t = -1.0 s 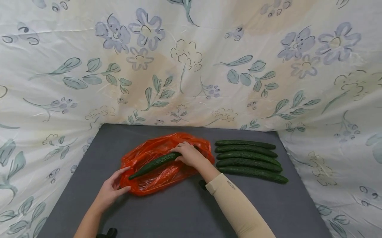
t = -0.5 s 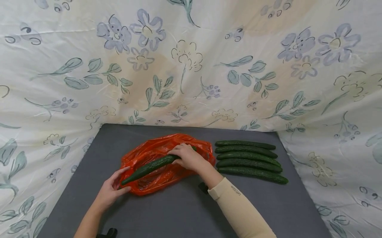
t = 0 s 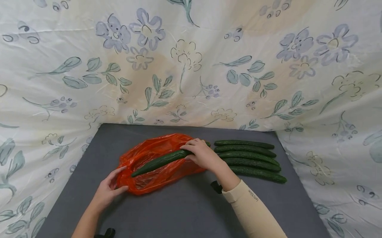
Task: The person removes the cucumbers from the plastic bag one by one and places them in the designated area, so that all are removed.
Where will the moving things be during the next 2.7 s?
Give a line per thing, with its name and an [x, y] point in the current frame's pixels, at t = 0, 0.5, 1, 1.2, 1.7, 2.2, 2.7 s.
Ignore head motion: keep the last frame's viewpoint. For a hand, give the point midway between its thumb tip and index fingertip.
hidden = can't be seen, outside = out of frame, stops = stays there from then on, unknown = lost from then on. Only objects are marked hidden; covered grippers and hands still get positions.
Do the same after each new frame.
long green cucumber: [169, 158] [199, 153] [226, 159] [233, 163] [243, 172] [250, 179] hidden
right hand: [184, 154] [212, 153] [239, 160] [246, 165] [258, 176] [266, 184] unknown

